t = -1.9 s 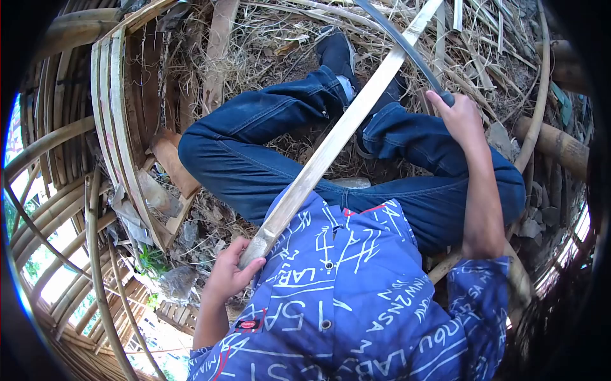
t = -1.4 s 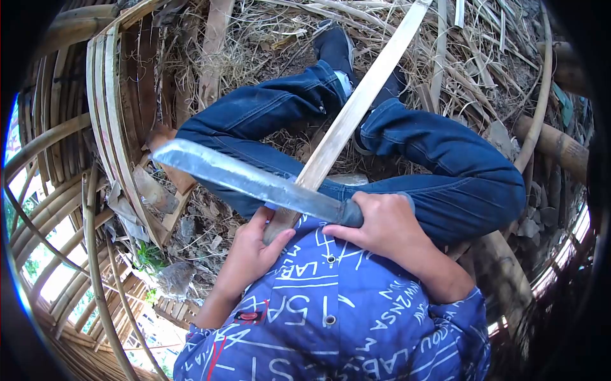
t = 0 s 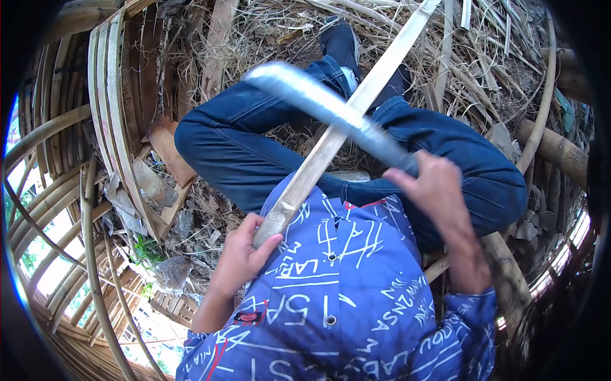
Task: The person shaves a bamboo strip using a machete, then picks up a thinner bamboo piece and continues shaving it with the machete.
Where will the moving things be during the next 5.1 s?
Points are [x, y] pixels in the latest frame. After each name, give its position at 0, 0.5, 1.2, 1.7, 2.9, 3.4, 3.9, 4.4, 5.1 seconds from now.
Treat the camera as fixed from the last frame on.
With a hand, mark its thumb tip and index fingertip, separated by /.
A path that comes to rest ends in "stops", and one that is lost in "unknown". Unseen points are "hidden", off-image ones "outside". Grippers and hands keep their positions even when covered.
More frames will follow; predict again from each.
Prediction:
machete: [344, 116] [290, 157] [291, 170] [301, 175] [286, 155] [322, 113] [383, 57] [380, 59] [331, 94]
long pale bamboo strip: [351, 114] [356, 109] [361, 113] [366, 113] [358, 96] [362, 99] [358, 106] [350, 106] [352, 105]
left hand: [282, 234]/[269, 226] [295, 223]/[283, 214] [298, 223]/[284, 214] [297, 226]/[285, 218] [294, 214]/[290, 204] [296, 224]/[297, 215] [273, 242]/[274, 235] [254, 244]/[255, 237] [256, 236]/[256, 230]
right hand: [386, 172]/[420, 168] [346, 208]/[383, 191] [339, 210]/[376, 189] [348, 213]/[385, 192] [333, 200]/[368, 186] [360, 157]/[394, 153] [407, 105]/[430, 115] [411, 99]/[438, 105] [369, 134]/[402, 135]

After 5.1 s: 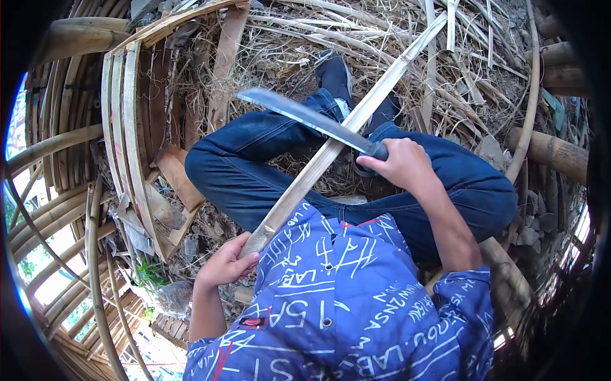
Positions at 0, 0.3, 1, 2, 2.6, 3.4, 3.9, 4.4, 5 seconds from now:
machete: [325, 125] [355, 91] [362, 80] [280, 128] [276, 134] [270, 141] [309, 95] [353, 50] [259, 179]
long pale bamboo strip: [344, 133] [346, 136] [343, 136] [231, 124] [335, 61] [348, 72] [343, 78] [336, 92] [338, 103]
left hand: [260, 253]/[260, 249] [259, 256]/[259, 252] [249, 256]/[250, 251] [151, 297]/[144, 277] [298, 186]/[302, 169] [315, 202]/[313, 187] [312, 216]/[305, 205] [295, 242]/[289, 231] [294, 214]/[303, 225]
right hand: [359, 158]/[390, 157] [382, 124]/[409, 129] [389, 121]/[411, 127] [354, 203]/[383, 189] [331, 214]/[348, 207] [323, 185]/[354, 173] [353, 137]/[382, 130] [390, 90]/[412, 92] [319, 210]/[348, 190]

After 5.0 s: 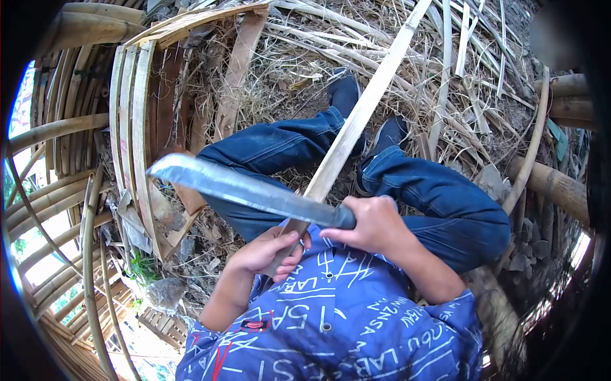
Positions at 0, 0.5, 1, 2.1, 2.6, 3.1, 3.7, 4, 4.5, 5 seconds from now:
machete: [267, 196] [281, 186] [294, 178] [380, 62] [376, 75] [279, 199] [291, 175] [291, 179] [312, 126] [322, 109]
long pale bamboo strip: [351, 130] [360, 133] [365, 140] [357, 137] [351, 143] [359, 142] [357, 143] [354, 142] [349, 136] [343, 138]
left hand: [299, 234]/[306, 244] [313, 246]/[309, 230] [305, 251]/[317, 219] [288, 263]/[288, 253] [287, 266]/[290, 243] [303, 253]/[314, 222] [302, 255]/[314, 221] [295, 261]/[309, 217] [293, 257]/[291, 239] [287, 260]/[285, 242]
right hand: [323, 232]/[351, 214] [331, 229]/[359, 213] [342, 218]/[370, 203] [405, 104]/[424, 110] [396, 128]/[405, 134] [328, 237]/[355, 220] [342, 212]/[371, 195] [339, 211]/[370, 195] [359, 166]/[386, 155] [362, 147]/[391, 139]

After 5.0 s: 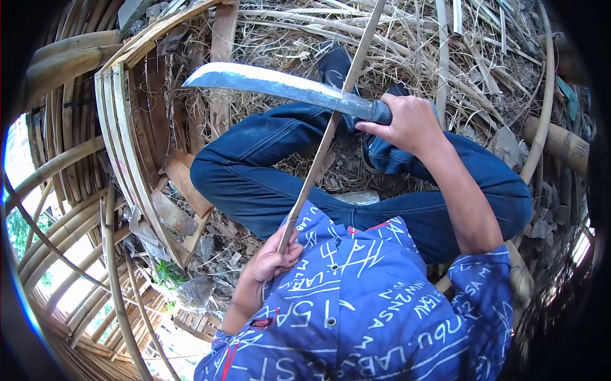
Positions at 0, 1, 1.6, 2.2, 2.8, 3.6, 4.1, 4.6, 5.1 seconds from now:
machete: [307, 91] [353, 52] [274, 203] [298, 137] [401, 37] [282, 198] [317, 134] [312, 129] [396, 48]
long pale bamboo strip: [336, 118] [343, 128] [344, 122] [339, 123] [344, 127] [342, 127] stops
left hand: [293, 257]/[290, 237] [295, 261]/[304, 233] [296, 259]/[303, 239] [293, 263]/[297, 243] [296, 260]/[301, 239] [310, 253]/[306, 226] [302, 254]/[301, 228] [296, 253]/[295, 228] [294, 262]/[294, 237]
right hand: [358, 125]/[390, 111] [382, 101]/[399, 104] [324, 229]/[354, 204] [354, 170]/[385, 149] [414, 75]/[431, 88] [329, 231]/[360, 207] [366, 172]/[395, 158] [361, 165]/[392, 147] [414, 92]/[431, 109]

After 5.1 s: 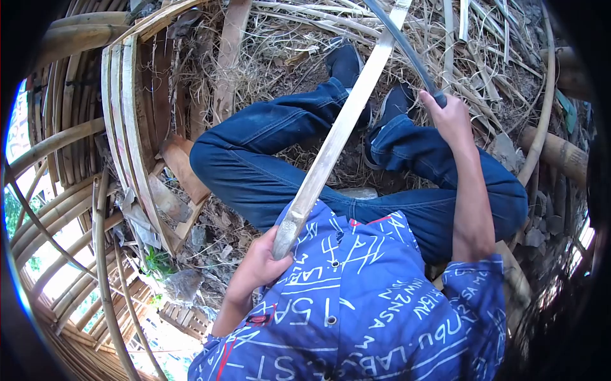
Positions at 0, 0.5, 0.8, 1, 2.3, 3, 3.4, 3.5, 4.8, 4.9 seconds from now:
machete: [406, 48] [275, 173] [289, 175] [301, 144] [289, 162] [349, 68] [293, 168] [292, 167] [349, 55] [314, 107]
left hand: [293, 252]/[294, 226] [310, 236]/[303, 215] [311, 233]/[306, 209] [308, 235]/[305, 211] [307, 217]/[309, 228] [305, 221]/[308, 231] stops
right hand: [421, 90]/[436, 108] [323, 210]/[353, 190] [332, 208]/[361, 186] [348, 182]/[380, 168] [334, 197]/[365, 181] [378, 119]/[397, 127] [342, 204]/[368, 187] [341, 201]/[369, 182] [380, 110]/[400, 118] [359, 160]/[386, 158]

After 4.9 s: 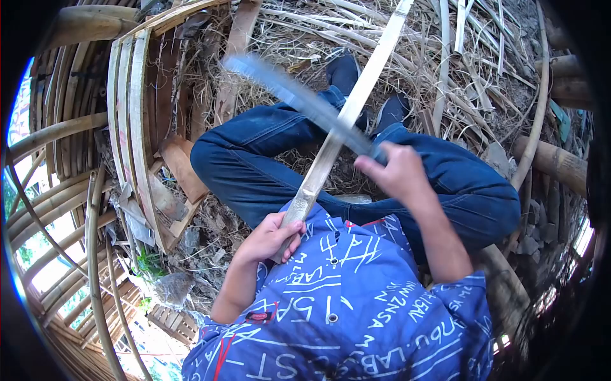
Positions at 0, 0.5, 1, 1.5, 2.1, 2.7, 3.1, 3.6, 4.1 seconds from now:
machete: [315, 110] [291, 166] [349, 74] [287, 179] [337, 80] [277, 165] [290, 139] [344, 59] [388, 22]
long pale bamboo strip: [345, 122] [344, 118] [343, 119] [345, 122] [342, 125] [348, 131] [349, 135] [349, 131] [350, 119]
left hand: [301, 219]/[302, 229] [302, 217]/[301, 225] [299, 222]/[298, 230] [308, 215]/[309, 224] [300, 226]/[299, 233] [316, 233]/[295, 236] [310, 242]/[291, 241] [306, 243]/[294, 242] [298, 246]/[280, 243]
right hand: [356, 160]/[382, 160] [331, 194]/[361, 178] [373, 114]/[397, 119] [346, 205]/[356, 194] [386, 121]/[391, 119] [355, 203]/[360, 193] [365, 177]/[372, 171] [398, 105]/[402, 103] [416, 58]/[422, 57]

